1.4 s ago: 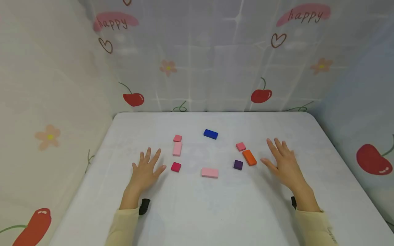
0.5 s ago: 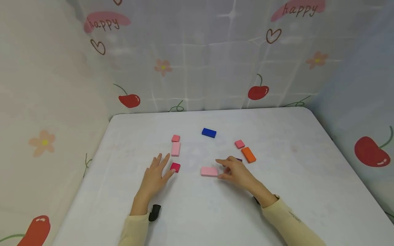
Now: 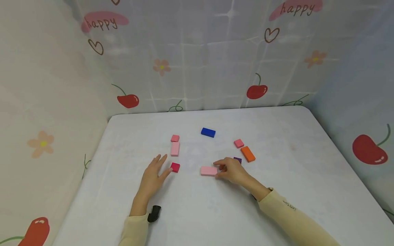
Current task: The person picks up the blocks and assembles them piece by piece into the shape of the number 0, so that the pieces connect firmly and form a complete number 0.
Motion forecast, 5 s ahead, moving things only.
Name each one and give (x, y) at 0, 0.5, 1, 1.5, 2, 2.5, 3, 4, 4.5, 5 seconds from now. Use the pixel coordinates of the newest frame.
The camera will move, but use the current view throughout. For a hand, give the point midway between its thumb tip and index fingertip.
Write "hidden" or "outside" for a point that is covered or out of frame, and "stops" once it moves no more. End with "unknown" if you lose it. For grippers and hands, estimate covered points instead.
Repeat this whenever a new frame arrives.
light pink rectangular block: (209, 171) (209, 171) (209, 170) (209, 171) (209, 172) (209, 176) (207, 181) stops
magenta square block: (175, 167) (175, 167) (175, 167) (177, 168) (183, 171) (188, 174) (190, 176) (192, 178) stops
left hand: (171, 162) (169, 163) (175, 164) (177, 167) (184, 169) (189, 172) (191, 176) (193, 180) stops
right hand: (216, 170) (216, 171) (216, 171) (216, 171) (216, 171) (216, 175) (215, 180) stops

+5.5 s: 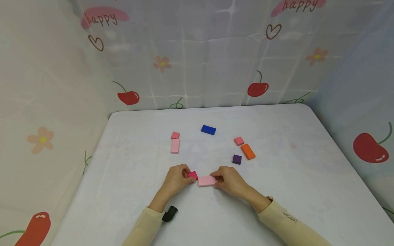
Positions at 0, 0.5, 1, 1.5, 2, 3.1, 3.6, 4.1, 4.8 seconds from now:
purple square block: (237, 159) (237, 159) (237, 159) (237, 159) (237, 159) (233, 163) (229, 168) (224, 171) (219, 173)
right hand: (214, 180) (214, 181) (214, 181) (215, 179) (237, 156) (236, 163) (231, 169) (226, 172) (222, 174)

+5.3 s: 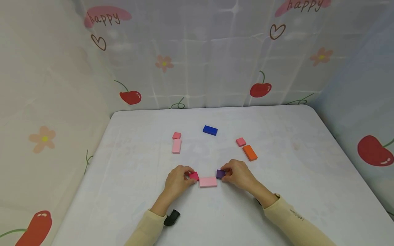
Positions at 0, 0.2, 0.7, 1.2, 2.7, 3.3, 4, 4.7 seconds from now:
orange rectangular block: (250, 152) (250, 152) (250, 152) (250, 152) (244, 155) (236, 155) (223, 158) (219, 160)
right hand: (223, 175) (223, 175) (223, 175) (236, 159) (247, 152) (239, 153) (225, 156) (222, 158)

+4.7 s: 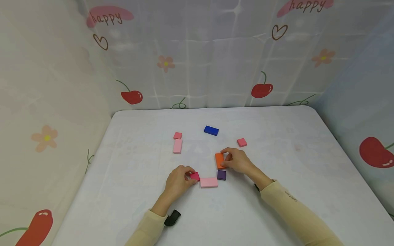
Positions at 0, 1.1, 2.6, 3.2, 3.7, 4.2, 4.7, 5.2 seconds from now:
light pink rectangular block: (177, 146) (177, 146) (177, 146) (177, 146) (177, 146) (178, 146) (181, 153) (185, 155)
left hand: (198, 178) (198, 178) (198, 178) (197, 176) (180, 156) (179, 146) (184, 152) (187, 156)
right hand: (223, 159) (223, 160) (224, 167) stops

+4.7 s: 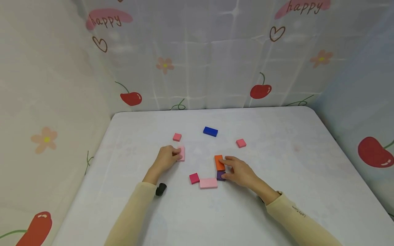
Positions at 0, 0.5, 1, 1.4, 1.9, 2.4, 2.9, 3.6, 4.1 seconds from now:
light pink rectangular block: (180, 154) (184, 156) (188, 160) (191, 163) stops
left hand: (183, 153) (186, 157) (190, 160) (193, 163) stops

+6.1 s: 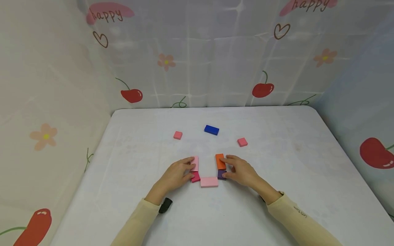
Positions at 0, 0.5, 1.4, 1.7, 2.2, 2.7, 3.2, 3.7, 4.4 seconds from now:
coral pink square block: (243, 142) (243, 142) (236, 142) (230, 142) (222, 145) (217, 148) stops
right hand: (224, 167) (243, 140) (238, 140) (232, 141) (224, 144) (220, 146) stops

